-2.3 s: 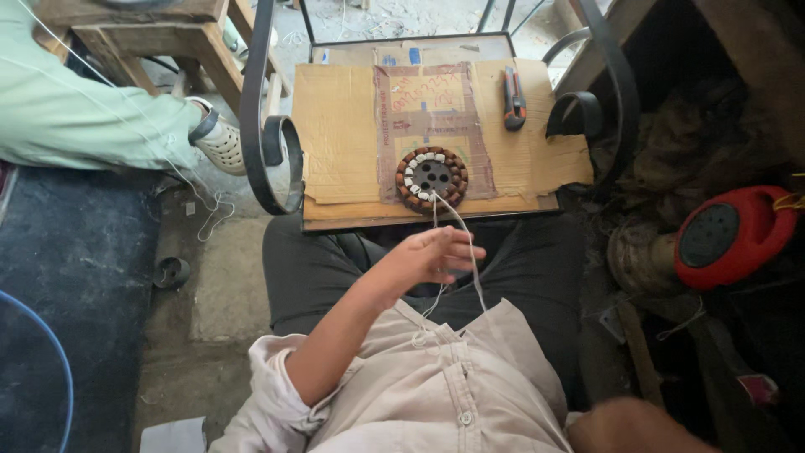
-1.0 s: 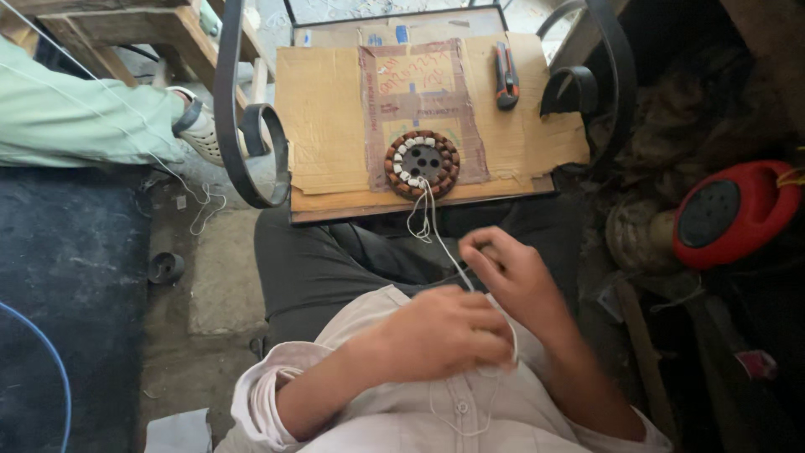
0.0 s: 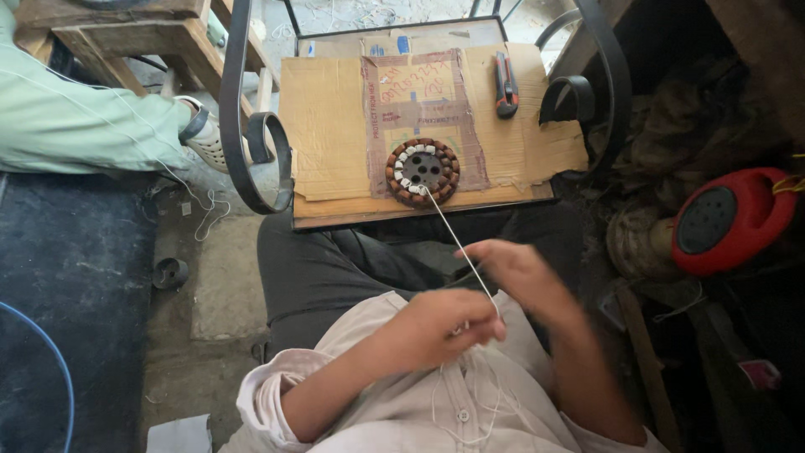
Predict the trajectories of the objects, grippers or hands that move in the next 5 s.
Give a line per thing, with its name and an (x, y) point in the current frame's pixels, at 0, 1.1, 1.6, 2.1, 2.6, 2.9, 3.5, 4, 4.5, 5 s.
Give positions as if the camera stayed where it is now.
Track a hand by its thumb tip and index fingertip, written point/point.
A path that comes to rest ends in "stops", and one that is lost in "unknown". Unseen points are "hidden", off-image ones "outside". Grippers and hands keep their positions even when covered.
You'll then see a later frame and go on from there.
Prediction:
long white string: (491, 302) (450, 311) (444, 304) (444, 318) (454, 317) (453, 313) (452, 318) stops
left hand: (484, 331)/(488, 333) (420, 196)/(419, 189) (428, 191)/(423, 184) (429, 204)/(425, 186) (419, 209)/(419, 189) stops
right hand: (487, 254)/(469, 258) (457, 318)/(459, 324) (459, 291)/(460, 285) (491, 246)/(484, 224) (461, 224)/(451, 220) (447, 193)/(438, 173) (438, 206)/(442, 199) (443, 204)/(448, 201) (440, 208)/(442, 202) (435, 206)/(443, 205)

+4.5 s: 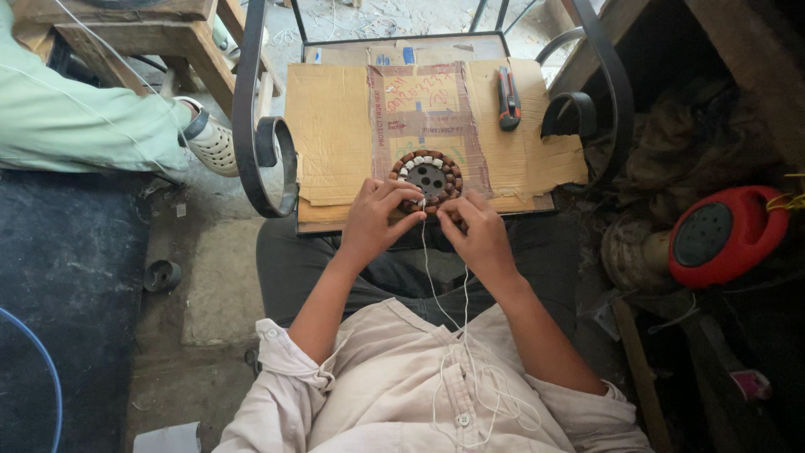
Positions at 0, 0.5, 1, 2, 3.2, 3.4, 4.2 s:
long white string: (455, 325) (455, 326) (455, 326) (456, 324) (456, 323) (456, 322) (476, 289)
left hand: (423, 218)/(418, 197) (423, 218)/(418, 197) (420, 219)/(411, 189) (423, 218)/(405, 183) (423, 217)/(406, 182) (423, 217)/(406, 182) (445, 256)/(449, 248)
right hand: (441, 216)/(443, 210) (436, 214)/(444, 214) (429, 214)/(435, 215) (429, 199)/(437, 191) (423, 184)/(431, 181) (428, 180)/(435, 179) (738, 339)/(745, 348)

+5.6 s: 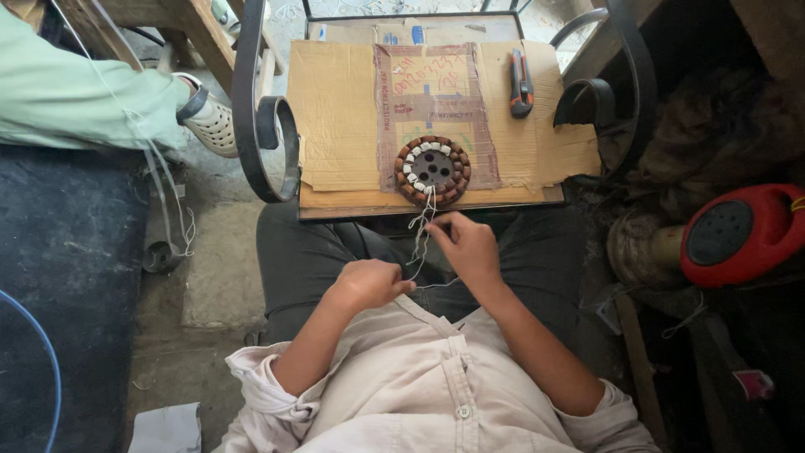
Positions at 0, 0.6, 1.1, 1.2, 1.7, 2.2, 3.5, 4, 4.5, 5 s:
round copper-wound fan stator: (433, 171) (433, 171) (433, 171) (433, 171) (433, 171) (433, 171) (433, 171) (440, 174) (430, 188) (422, 185)
long white string: (419, 258) (415, 257) (451, 272) (460, 284) (454, 275) (435, 303) (436, 290) (433, 297) (410, 290) (411, 287)
left hand: (413, 286)/(393, 288) (403, 261)/(391, 264) (443, 310)/(450, 312) (445, 355)/(449, 355) (449, 289)/(455, 291) (423, 240)/(439, 249) (423, 213)/(430, 199) (434, 198)/(432, 187) (426, 208)/(420, 197) (419, 204)/(413, 196)
right hand: (428, 227)/(437, 223) (433, 233)/(438, 231) (452, 248)/(439, 259) (456, 234)/(438, 243) (461, 271)/(450, 285) (450, 372)/(452, 369) (442, 256)/(438, 261) (435, 272)/(434, 275) (411, 284)/(414, 284) (412, 288)/(414, 289)

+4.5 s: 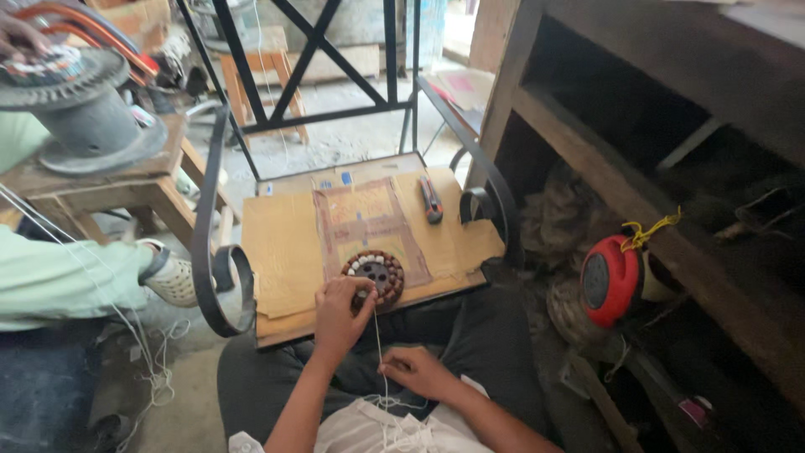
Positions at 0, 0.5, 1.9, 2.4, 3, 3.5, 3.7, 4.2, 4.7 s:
right hand: (382, 369)/(386, 369) (384, 372)/(387, 374) (389, 374)/(392, 376) (396, 376)/(406, 382) (390, 386)/(400, 384) (388, 384)/(399, 382) (390, 383)/(399, 383) (389, 384)/(398, 384) (398, 345)/(402, 352)

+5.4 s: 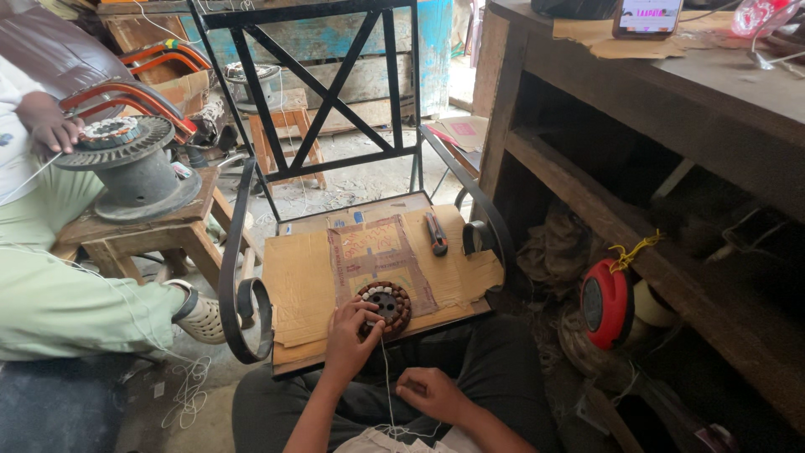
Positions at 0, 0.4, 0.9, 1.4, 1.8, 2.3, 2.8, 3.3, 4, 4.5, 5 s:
left hand: (381, 324)/(376, 323) (381, 324)/(376, 323) (380, 324)/(376, 322) (380, 324)/(376, 323) (381, 324)/(377, 322) (381, 325)/(377, 320) (390, 348)/(382, 326) stops
right hand: (399, 391)/(400, 392) (407, 378)/(403, 379) (404, 385)/(400, 378) (409, 389)/(397, 384) (405, 387)/(399, 381) (412, 369)/(410, 364) (412, 336)/(413, 330) (399, 330)/(398, 322) stops

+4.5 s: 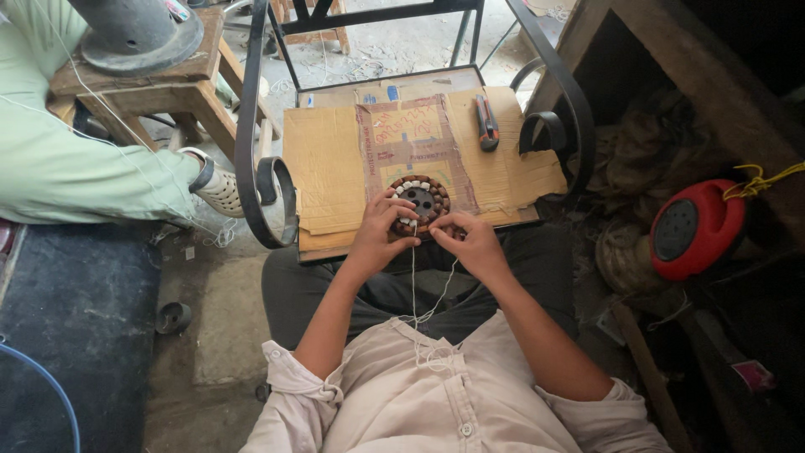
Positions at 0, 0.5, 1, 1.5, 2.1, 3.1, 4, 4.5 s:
left hand: (418, 244)/(411, 218) (418, 246)/(412, 218) (415, 242)/(405, 196) stops
right hand: (436, 233)/(434, 227) (433, 233)/(433, 228) (419, 239)/(418, 229) (417, 254)/(416, 237) (418, 259)/(417, 230) (414, 264)/(413, 239) (426, 219)/(438, 202) (424, 206)/(432, 204)

